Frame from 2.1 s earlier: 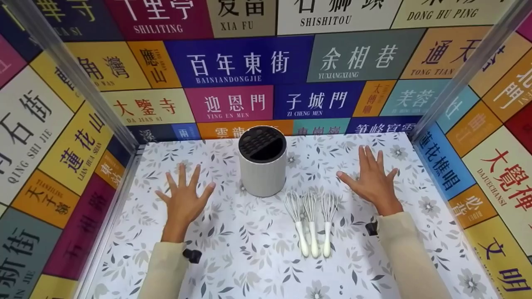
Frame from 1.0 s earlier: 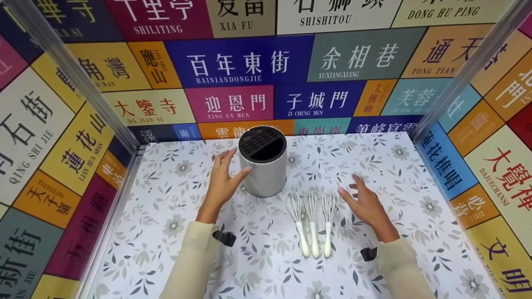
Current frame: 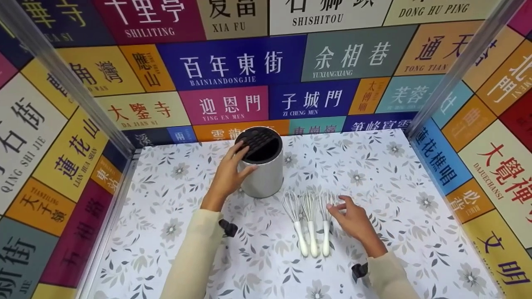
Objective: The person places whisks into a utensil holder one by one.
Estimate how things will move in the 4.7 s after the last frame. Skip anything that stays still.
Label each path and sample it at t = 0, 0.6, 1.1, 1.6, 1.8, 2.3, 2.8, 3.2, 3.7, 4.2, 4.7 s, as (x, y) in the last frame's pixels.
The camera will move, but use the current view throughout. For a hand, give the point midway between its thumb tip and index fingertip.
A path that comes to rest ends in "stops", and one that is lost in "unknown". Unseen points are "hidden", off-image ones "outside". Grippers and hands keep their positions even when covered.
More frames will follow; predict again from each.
white whisk: (326, 223) (326, 223) (326, 223) (326, 223) (327, 223) (326, 217) (323, 207) (315, 197) (304, 181) (296, 159) (280, 144)
right hand: (339, 196) (336, 204) (330, 215) (330, 219) (331, 219) (329, 212) (326, 201) (319, 190) (308, 175) (299, 155) (283, 139)

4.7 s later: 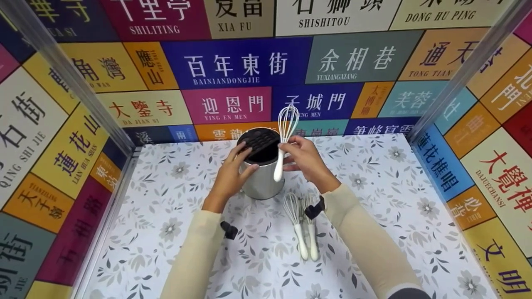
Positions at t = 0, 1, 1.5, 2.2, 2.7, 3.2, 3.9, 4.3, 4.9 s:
white whisk: (283, 146) (268, 127) (267, 134) (264, 142) (262, 144) (260, 151) stops
right hand: (286, 141) (272, 124) (270, 132) (269, 133) (267, 131) (266, 135) (283, 133) (305, 139) (314, 164)

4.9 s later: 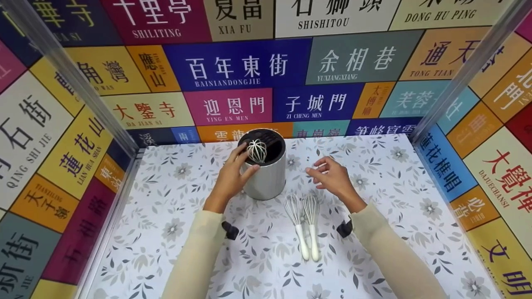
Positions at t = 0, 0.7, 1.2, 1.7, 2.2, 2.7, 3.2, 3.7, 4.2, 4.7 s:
white whisk: (313, 228) (313, 228) (313, 228) (312, 227) (312, 226) (313, 219) (314, 205) (311, 181) (298, 149) (289, 128)
right hand: (315, 165) (316, 196) (316, 211) (315, 222) (316, 222) (316, 214) (318, 199) (314, 175) (302, 146) (292, 125)

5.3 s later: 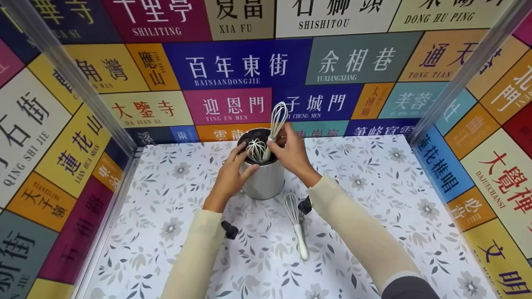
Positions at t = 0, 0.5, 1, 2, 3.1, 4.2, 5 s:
white whisk: (272, 137) (271, 140) (269, 147) (267, 150) stops
right hand: (276, 131) (276, 131) (274, 140) (272, 137) (298, 153) (302, 214) (302, 223)

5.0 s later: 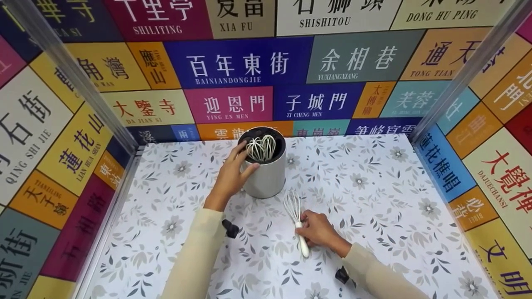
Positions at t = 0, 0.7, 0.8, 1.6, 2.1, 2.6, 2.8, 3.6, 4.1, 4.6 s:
white whisk: (298, 224) (300, 206) (300, 200) (296, 158) (294, 133) (288, 120) (282, 125) (277, 138) (278, 142) (275, 143)
right hand: (303, 222) (303, 202) (303, 198) (300, 157) (297, 132) (291, 120) (285, 124) (283, 131) (285, 130) (287, 129)

